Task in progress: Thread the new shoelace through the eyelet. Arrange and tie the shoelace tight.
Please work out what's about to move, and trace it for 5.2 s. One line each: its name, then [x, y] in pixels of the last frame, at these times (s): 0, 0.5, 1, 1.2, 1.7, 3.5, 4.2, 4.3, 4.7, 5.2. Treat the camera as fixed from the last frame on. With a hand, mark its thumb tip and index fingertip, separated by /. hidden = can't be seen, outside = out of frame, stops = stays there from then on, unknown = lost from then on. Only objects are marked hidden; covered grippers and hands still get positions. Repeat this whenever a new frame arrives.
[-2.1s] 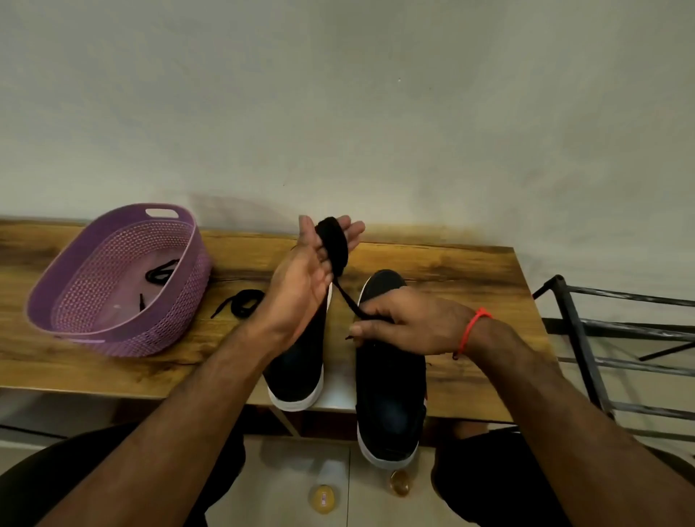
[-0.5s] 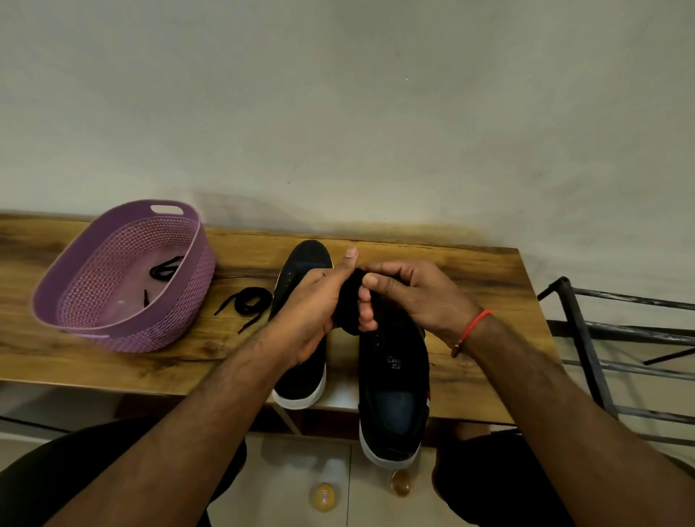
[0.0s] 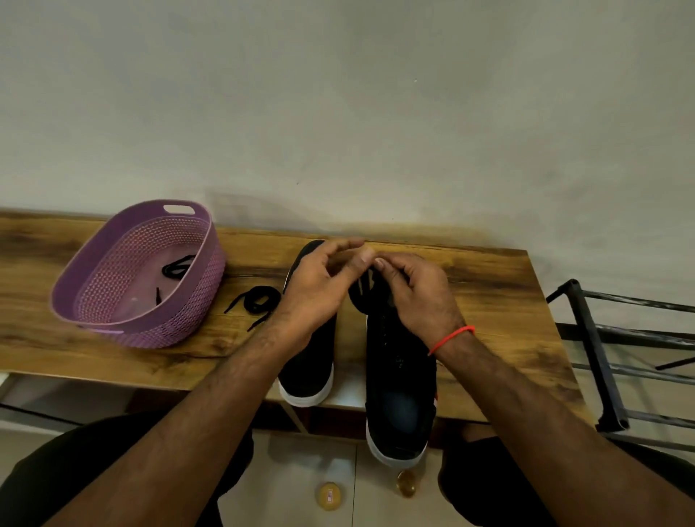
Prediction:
bundled black shoelace: [367, 291] [236, 326] [220, 343] [215, 349] stops
black sneaker with white sole: [311, 339] [311, 339] [311, 339] [311, 339] [333, 323] [333, 336] stops
black sneaker with white sole: [401, 372] [401, 372] [401, 372] [401, 367] [446, 324] stops
long flat black shoelace: [177, 268] [177, 268] [177, 268] [177, 268] [177, 268] [169, 289] [228, 176] [303, 198] [427, 233] [386, 265]
left hand: [369, 252]/[369, 249] [237, 308]/[245, 302] [267, 296]/[264, 303] [301, 328]/[291, 285] [323, 330]/[317, 282] [88, 265]/[76, 233] [277, 225]/[262, 188] [319, 251]/[327, 248] [270, 219]/[287, 223] [380, 246]/[402, 226]
right hand: [378, 260]/[366, 257] [376, 264]/[358, 256] [398, 330]/[363, 284] [419, 337]/[400, 283] [480, 277]/[458, 238] [163, 246]/[167, 237] [255, 101]/[256, 96] [328, 83]/[330, 72] [495, 155]/[507, 153] [402, 241]/[391, 215]

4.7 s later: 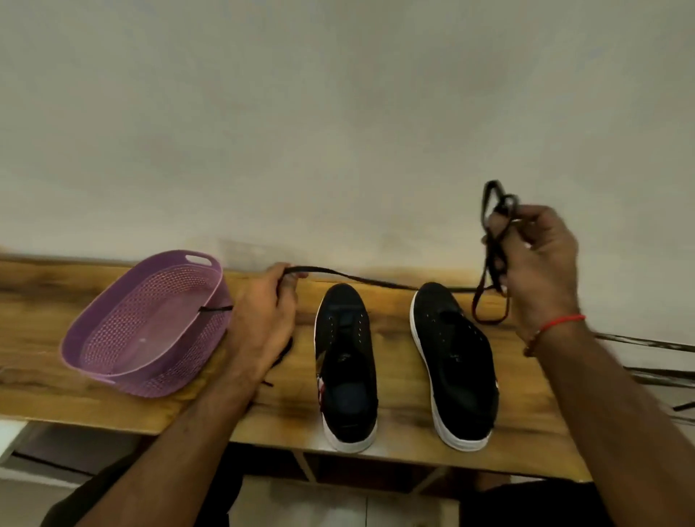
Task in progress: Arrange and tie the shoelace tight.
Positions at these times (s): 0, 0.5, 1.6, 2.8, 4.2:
black sneaker with white sole: [346, 366] [346, 366] [351, 368] [372, 408] [376, 412]
long flat black shoelace: [434, 288] [397, 314] [399, 332] [379, 307] [380, 308]
left hand: [290, 272]/[304, 274] [390, 296]/[410, 278] [359, 319]/[341, 290] [343, 353]/[354, 354] [345, 343]/[347, 348]
right hand: [491, 216]/[502, 216] [410, 288]/[399, 263] [416, 278]/[410, 288] [378, 346]/[366, 338] [362, 356]/[349, 334]

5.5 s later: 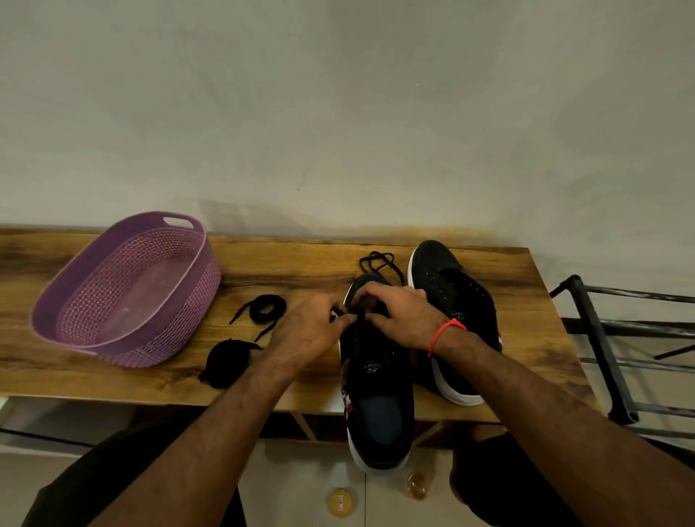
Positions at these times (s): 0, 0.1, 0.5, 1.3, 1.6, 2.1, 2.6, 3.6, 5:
long flat black shoelace: [378, 266] [378, 267] [335, 323] [302, 283] [342, 313] [414, 325] [367, 260] [400, 264] [320, 296]
left hand: [356, 313]/[349, 315] [350, 313]/[345, 317] [340, 279]/[332, 287] [236, 239]/[247, 254] [281, 250]/[282, 275] [382, 277]/[381, 275] [312, 260]/[288, 245] [377, 294]/[389, 289] [385, 309]/[384, 308]
right hand: [367, 311]/[353, 297] [368, 312]/[352, 294] [366, 314]/[349, 301] [382, 281]/[370, 270] [402, 246]/[399, 243] [378, 264]/[369, 262] [434, 235]/[429, 241] [450, 192]/[444, 186] [406, 322]/[387, 325]

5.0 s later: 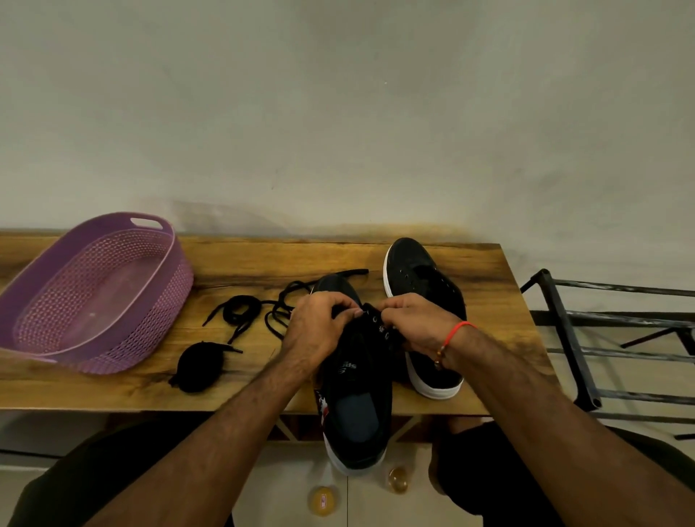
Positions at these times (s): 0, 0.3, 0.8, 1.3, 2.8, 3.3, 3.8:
black sneaker with white sole: [354, 375] [351, 378] [343, 378] [340, 377] [330, 384] [333, 410] [333, 410]
long flat black shoelace: [293, 296] [286, 301] [281, 302] [374, 308] [372, 292] [336, 315] [296, 285]
left hand: [359, 307]/[358, 306] [356, 307]/[355, 307] [349, 319]/[348, 287] [336, 324]/[296, 273] [325, 310]/[310, 291] [311, 323]/[306, 324] [287, 236]/[294, 273]
right hand: [379, 319]/[360, 323] [371, 313]/[358, 324] [369, 306]/[365, 311] [440, 215]/[434, 215] [404, 244]/[408, 246] [358, 314]/[350, 292] [365, 243]/[376, 273]

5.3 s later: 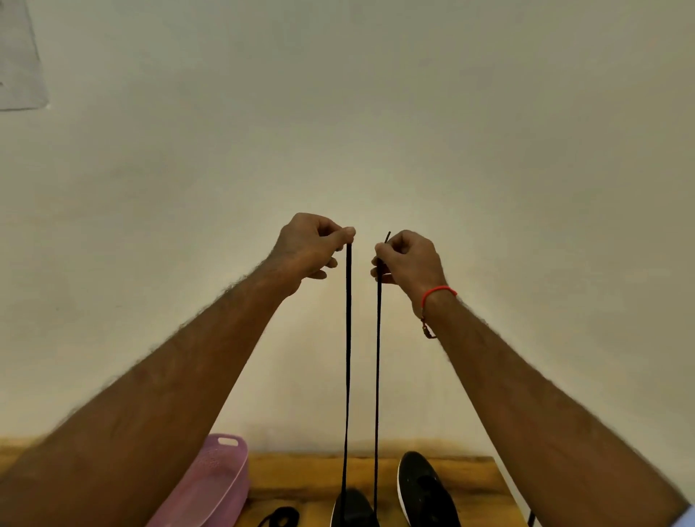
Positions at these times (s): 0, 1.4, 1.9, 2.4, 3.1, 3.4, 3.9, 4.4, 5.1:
black sneaker with white sole: [354, 511] [354, 511] [354, 511] outside outside [347, 524] stops
long flat black shoelace: [347, 380] [343, 416] outside outside [373, 513] [373, 491] [385, 514] [328, 442] [332, 371]
left hand: [352, 226]/[348, 236] [335, 273]/[337, 269] [316, 476]/[323, 473] outside/[337, 495] [349, 518]/[341, 506] [341, 513]/[333, 503] [331, 484]/[330, 466] [323, 339]/[322, 339] [335, 232]/[330, 232]
right hand: [381, 250]/[385, 257] [378, 295]/[374, 294] [384, 484]/[377, 480] [373, 517]/[377, 520] [379, 498]/[385, 506] [408, 459]/[402, 466] [417, 482]/[404, 476] [365, 334]/[366, 330] [357, 223]/[356, 224]

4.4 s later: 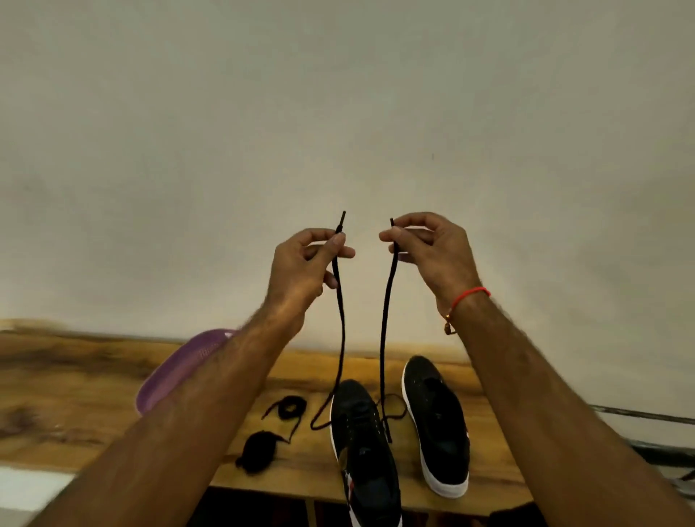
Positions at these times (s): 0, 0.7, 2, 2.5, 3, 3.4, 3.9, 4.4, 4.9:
black sneaker with white sole: [365, 462] [365, 462] [365, 446] [365, 447] [365, 443] [371, 456] stops
long flat black shoelace: [342, 348] [352, 271] [352, 405] [342, 407] [348, 407] [323, 364] [351, 282] [354, 258] [353, 258]
left hand: [340, 234]/[338, 235] [367, 68]/[358, 73] [343, 410]/[342, 401] [337, 408]/[333, 407] [324, 389]/[327, 395] [351, 284]/[348, 269] [360, 93]/[357, 86] [366, 11]/[357, 14] outside/[357, 1]
right hand: [392, 230]/[393, 225] [402, 54]/[398, 59] [366, 401]/[364, 386] [359, 415]/[359, 389] [365, 388]/[364, 379] [379, 290]/[379, 282] [399, 99]/[399, 97] [406, 2]/[405, 7] outside/[397, 5]

